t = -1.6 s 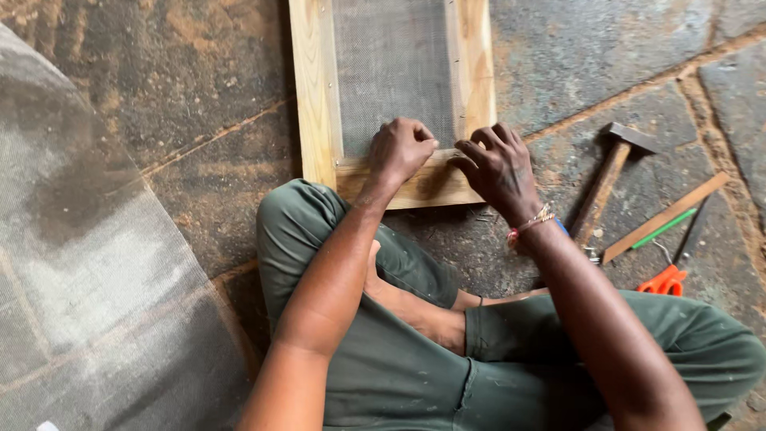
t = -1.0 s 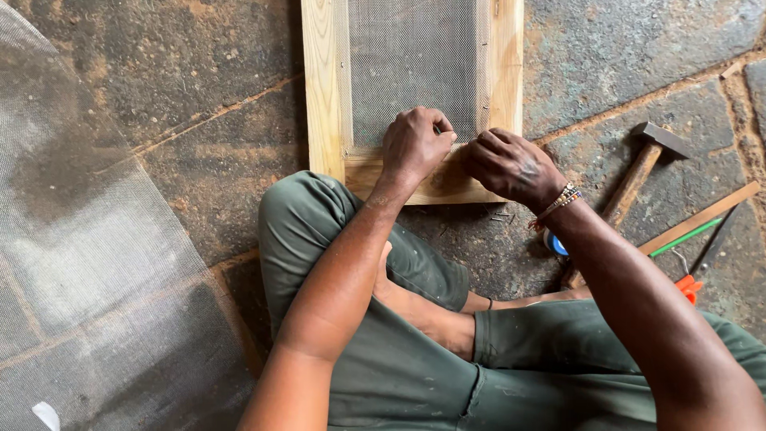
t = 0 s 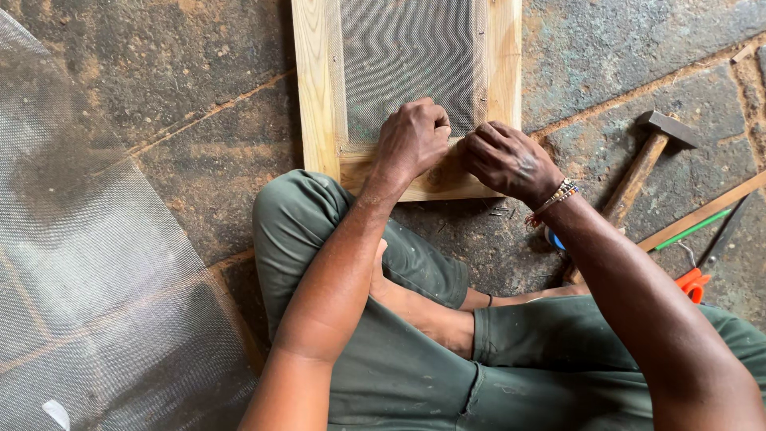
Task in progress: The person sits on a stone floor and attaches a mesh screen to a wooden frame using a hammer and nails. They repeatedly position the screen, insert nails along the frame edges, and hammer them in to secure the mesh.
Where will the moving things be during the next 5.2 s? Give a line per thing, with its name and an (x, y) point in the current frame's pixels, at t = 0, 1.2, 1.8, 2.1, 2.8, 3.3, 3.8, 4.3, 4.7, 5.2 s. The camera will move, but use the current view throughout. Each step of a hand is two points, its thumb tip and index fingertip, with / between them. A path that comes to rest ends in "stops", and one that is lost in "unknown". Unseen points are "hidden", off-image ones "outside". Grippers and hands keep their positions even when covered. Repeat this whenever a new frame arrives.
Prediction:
wooden-handled hammer: (634, 178) (634, 178) (634, 178) (657, 180) (690, 160) (551, 180) (551, 192) (560, 169) (542, 198) (558, 162)
left hand: (443, 126)/(440, 134) (444, 118)/(447, 134) (459, 115)/(455, 120) (467, 113)/(462, 117) (470, 115)/(468, 117) (472, 112)/(468, 113) (475, 113)/(472, 111) (454, 75)/(450, 63) (452, 54)/(449, 47) (453, 49)/(450, 40)
right hand: (476, 165)/(464, 160) (482, 154)/(469, 142) (594, 151)/(629, 137) (628, 165)/(667, 170) (669, 147)/(698, 126) (546, 170)/(538, 140) (539, 179)/(539, 149) (565, 159)/(567, 124) (553, 182)/(551, 150) (581, 155)/(571, 128)

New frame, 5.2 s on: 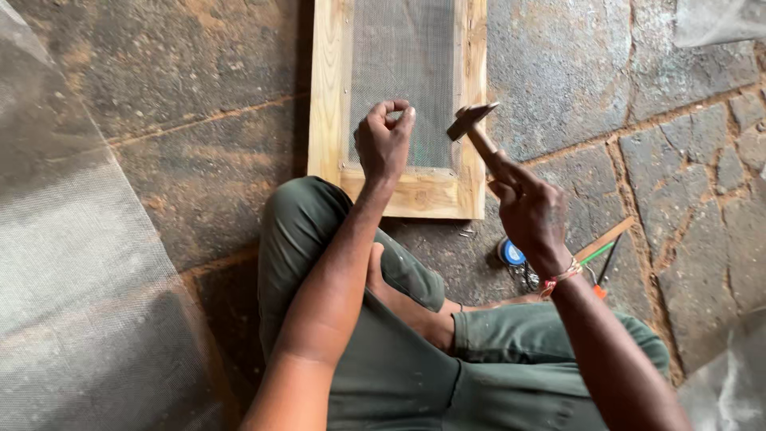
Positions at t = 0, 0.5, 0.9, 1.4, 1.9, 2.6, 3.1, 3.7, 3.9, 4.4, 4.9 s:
wooden-handled hammer: (503, 170) (501, 166) (517, 182) (498, 210) (481, 213) (502, 194) (539, 230) (524, 230) (521, 230) (516, 211) (516, 211)
left hand: (411, 113)/(406, 110) (413, 107)/(409, 105) (411, 107)/(407, 105) (411, 104)/(407, 103) (407, 107)/(403, 103) (419, 120)/(413, 117) (468, 229)/(470, 230) (483, 229)/(474, 229) (457, 159)/(449, 168) (317, 65)/(318, 68) (303, 50)/(306, 47)
right hand: (502, 182)/(493, 166) (496, 179)/(487, 166) (498, 174)/(487, 162) (491, 211)/(481, 191) (482, 215)/(479, 200) (500, 212)/(507, 189) (531, 221)/(542, 209) (516, 224)/(531, 216) (511, 223)/(541, 210) (374, 100)/(401, 57) (367, 97)/(390, 56)

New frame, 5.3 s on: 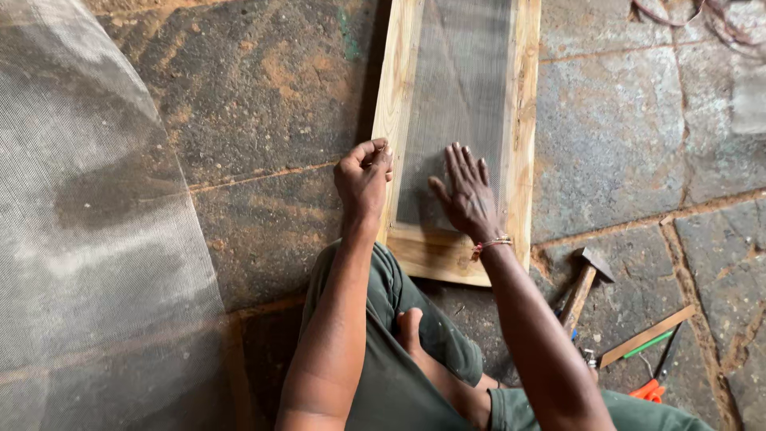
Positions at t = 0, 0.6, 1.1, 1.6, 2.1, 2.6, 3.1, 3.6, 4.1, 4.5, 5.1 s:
wooden-handled hammer: (578, 299) (578, 299) (578, 299) (578, 299) (578, 299) (565, 298) (562, 234) (485, 208) (507, 256) (495, 297) (476, 259)
left hand: (388, 148)/(386, 141) (401, 186)/(400, 196) (397, 204)/(394, 202) (397, 203)/(395, 200) (397, 200)/(394, 201) (399, 196)/(397, 201) (399, 206)/(391, 202) (397, 213)/(386, 207) (395, 212)/(405, 212) (405, 221)/(405, 224) (413, 236)/(413, 233)
right hand: (433, 181)/(452, 147) (420, 235)/(424, 197) (417, 233)/(421, 209) (420, 236)/(418, 232) (419, 236)/(417, 226) (553, 285)/(582, 285) (544, 249)/(555, 220) (464, 212)/(453, 195) (491, 260)/(492, 234) (485, 307)/(491, 275) (472, 272)/(471, 241)

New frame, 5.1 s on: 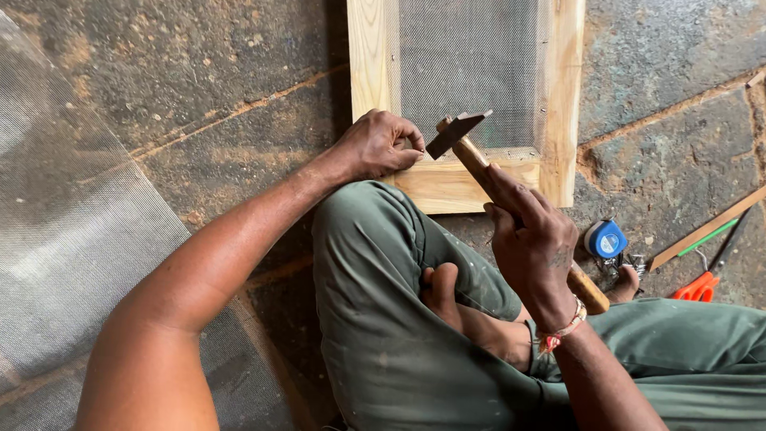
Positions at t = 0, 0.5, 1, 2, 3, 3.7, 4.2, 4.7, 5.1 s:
wooden-handled hammer: (503, 194) (492, 196) (496, 194) (495, 185) (496, 157) (481, 184) (471, 199) (474, 213) (539, 340)
wooden frame with mesh screen: (467, 98) (467, 98) (467, 98) (467, 98) (467, 98) (467, 98) (467, 98) (467, 98) (484, 25)
left hand: (415, 155)/(416, 149) (415, 158)/(420, 149) (411, 157)/(416, 151) (382, 65)/(330, 22) (379, 63)/(330, 26) (380, 56)/(329, 17) (384, 58)/(335, 20) (388, 53)/(338, 12) (390, 25)/outside
right hand: (495, 204)/(495, 166) (488, 198)/(483, 168) (493, 198)/(481, 168) (487, 184)/(483, 159) (493, 156)/(479, 130) (490, 175)/(480, 163) (487, 192)/(476, 176) (502, 202)/(482, 184) (528, 309)/(529, 275)

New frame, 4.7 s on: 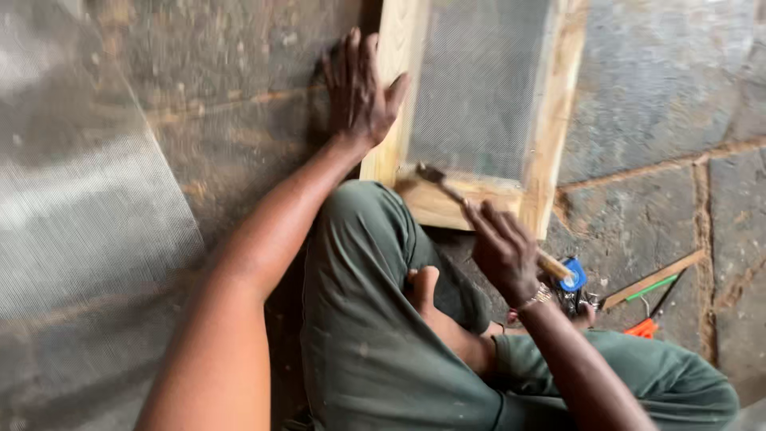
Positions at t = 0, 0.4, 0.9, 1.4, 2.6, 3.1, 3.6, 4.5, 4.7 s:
wooden-handled hammer: (481, 215) (512, 329) (482, 362) stops
wooden frame with mesh screen: (469, 110) (504, 67) (563, 69) (590, 62) (700, 91) (534, 101) (466, 35) (477, 47) (477, 47)
left hand: (408, 82)/(371, 40) (415, 58)/(372, 0) (412, 105)/(337, 82) (395, 68)/(341, 67) (554, 2)/(534, 0) (457, 121)/(444, 117) (432, 107)/(430, 98) (480, 165)/(463, 169) (485, 172)/(466, 174)
right hand: (493, 223)/(479, 204) (505, 326)/(507, 296) (500, 242)/(531, 214) (536, 236)/(560, 203) (590, 271)/(573, 259) (602, 254)/(595, 242) (568, 235)/(600, 213) (483, 241)/(485, 243) (477, 239)/(484, 240)

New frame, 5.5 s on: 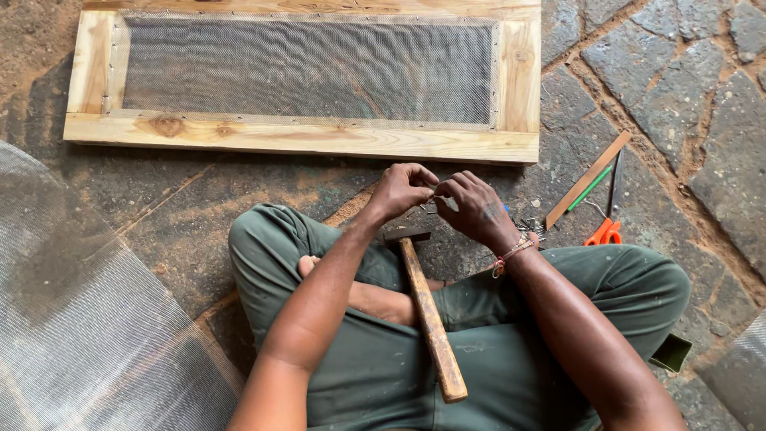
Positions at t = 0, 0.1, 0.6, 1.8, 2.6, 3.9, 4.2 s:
wooden frame with mesh screen: (306, 73) (306, 73) (314, 74) (342, 73) stops
small metal nail: (433, 194) (436, 194) hidden (447, 144) (442, 155) hidden hidden
left hand: (430, 193)/(433, 184) (429, 195)/(434, 186) (423, 177)/(426, 167) (441, 141)/(435, 145) (439, 151)/(434, 153) (439, 146)/(436, 147) (442, 148)/(438, 154)
right hand: (439, 204)/(441, 195) (440, 202)/(441, 194) (503, 161)/(531, 145) (456, 161)/(455, 153) (449, 164)/(449, 159) (434, 206)/(446, 196) (417, 276)/(430, 277)

